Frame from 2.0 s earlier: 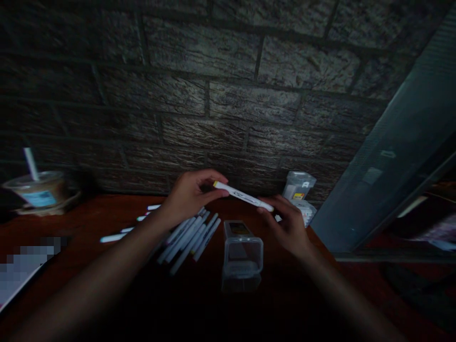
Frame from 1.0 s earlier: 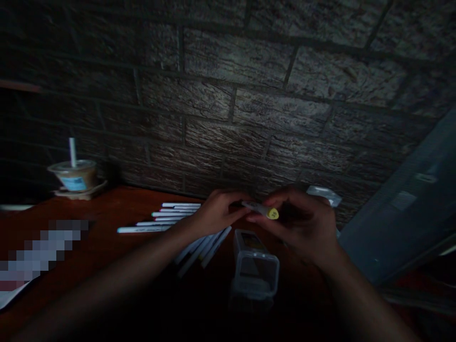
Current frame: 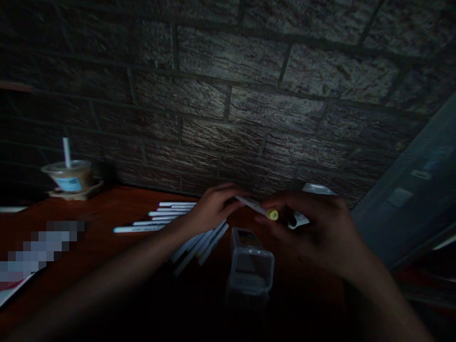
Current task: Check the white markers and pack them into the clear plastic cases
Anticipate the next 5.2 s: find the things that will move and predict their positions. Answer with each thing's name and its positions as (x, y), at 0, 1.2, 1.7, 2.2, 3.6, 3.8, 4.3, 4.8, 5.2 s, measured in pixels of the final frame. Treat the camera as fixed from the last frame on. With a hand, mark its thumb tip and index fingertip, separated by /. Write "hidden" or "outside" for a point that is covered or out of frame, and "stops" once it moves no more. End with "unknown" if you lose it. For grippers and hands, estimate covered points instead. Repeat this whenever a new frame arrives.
white marker with yellow ends: (256, 206) (278, 212) hidden hidden hidden hidden (237, 270) stops
left hand: (244, 203)/(250, 197) (248, 212)/(255, 206) (251, 220)/(257, 220) (255, 234)/(252, 244) (255, 242)/(250, 252) (255, 240)/(250, 249) (202, 196)/(209, 197) unknown

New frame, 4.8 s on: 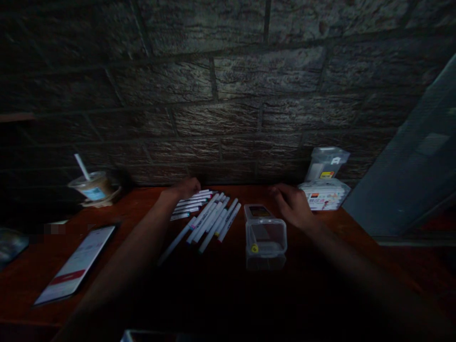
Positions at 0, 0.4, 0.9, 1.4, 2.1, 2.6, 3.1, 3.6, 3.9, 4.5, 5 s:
white marker with blue ends: hidden hidden (226, 169) (255, 189) (246, 195) (245, 198) (247, 198) (244, 192) (244, 191) (254, 202) (253, 201)
right hand: (272, 189)/(268, 194) (272, 190)/(268, 196) (276, 185)/(270, 189) (271, 190)/(268, 185) (265, 197)/(263, 188) (266, 193)/(265, 192) (263, 196)/(264, 192) (272, 187)/(265, 184) (275, 184)/(267, 181) (270, 205)/(273, 197) (274, 200)/(274, 193)

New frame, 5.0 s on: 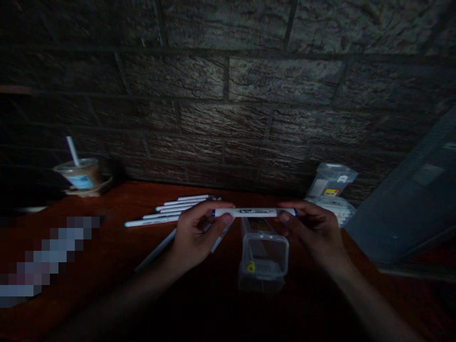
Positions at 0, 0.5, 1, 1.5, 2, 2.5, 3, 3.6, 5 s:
left hand: (229, 216)/(232, 208) (216, 205)/(227, 197) (229, 212)/(232, 205) (237, 221)/(233, 217) (220, 203)/(229, 199) (228, 207)/(232, 201) (237, 220)/(233, 215) (220, 204)/(230, 202) (228, 207)/(233, 206)
right hand: (278, 214)/(278, 206) (290, 207)/(282, 196) (281, 211)/(280, 203) (274, 219)/(283, 216) (289, 204)/(281, 200) (285, 207)/(280, 199) (271, 219)/(280, 215) (287, 204)/(280, 201) (285, 205)/(284, 207)

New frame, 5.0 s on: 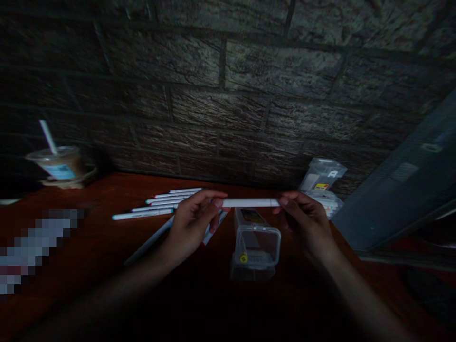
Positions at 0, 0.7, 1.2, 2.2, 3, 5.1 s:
white marker with blue ends: (249, 202) (252, 205) (250, 212) (246, 198) (271, 197) (269, 278)
left hand: (222, 199)/(228, 198) (225, 201)/(229, 201) (234, 217)/(231, 211) (216, 193)/(223, 189) (292, 200)/(297, 187) unknown
right hand: (279, 198)/(278, 200) (272, 205)/(275, 199) (266, 213)/(275, 210) (279, 197)/(268, 192) (271, 205)/(269, 196) (277, 308)/(275, 293)

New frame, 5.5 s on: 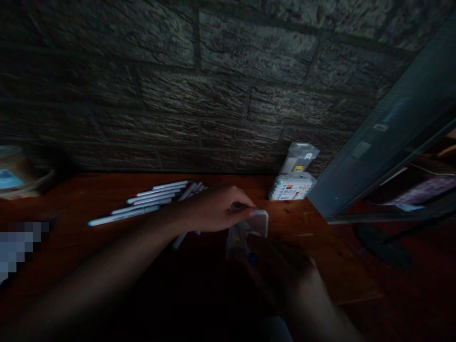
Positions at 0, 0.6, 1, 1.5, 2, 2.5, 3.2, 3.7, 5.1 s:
white marker with blue ends: (247, 246) (242, 235) (242, 235) (241, 231) stops
white marker with red ends: hidden hidden hidden hidden hidden (212, 215) (204, 184) (220, 183) (226, 184)
left hand: (259, 212)/(256, 213) (259, 215)/(263, 220) (262, 219)/(259, 222) (229, 174)/(227, 183) (212, 213)/(207, 215) (211, 217)/(207, 220) (203, 192)/(199, 196) (210, 191)/(215, 183) (202, 190)/(206, 181)
right hand: (245, 260)/(245, 255) (242, 246)/(237, 234) (241, 245)/(238, 227) (273, 176)/(265, 185) (254, 180)/(246, 185) (251, 182)/(245, 189) (249, 183)/(244, 190) (259, 174)/(248, 173) (248, 183)/(245, 179)

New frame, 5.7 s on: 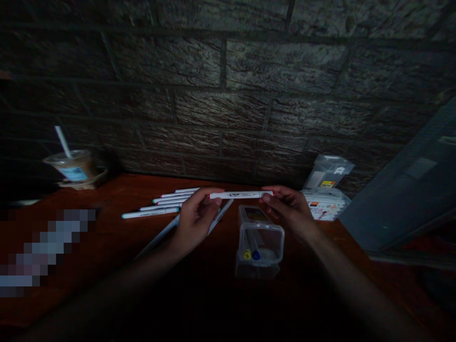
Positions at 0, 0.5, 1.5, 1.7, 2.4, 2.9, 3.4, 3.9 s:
left hand: (219, 199)/(223, 193) (225, 203)/(226, 197) (214, 189)/(221, 187) (217, 190)/(223, 190) (229, 203)/(229, 199) (216, 189)/(224, 190) (231, 205)/(229, 201) (221, 193)/(226, 193)
right hand: (262, 196)/(261, 190) (260, 203)/(262, 196) (269, 189)/(263, 186) (269, 190)/(263, 186) (262, 198)/(262, 196) (271, 189)/(263, 190) (258, 202)/(262, 201) (264, 194)/(261, 191)

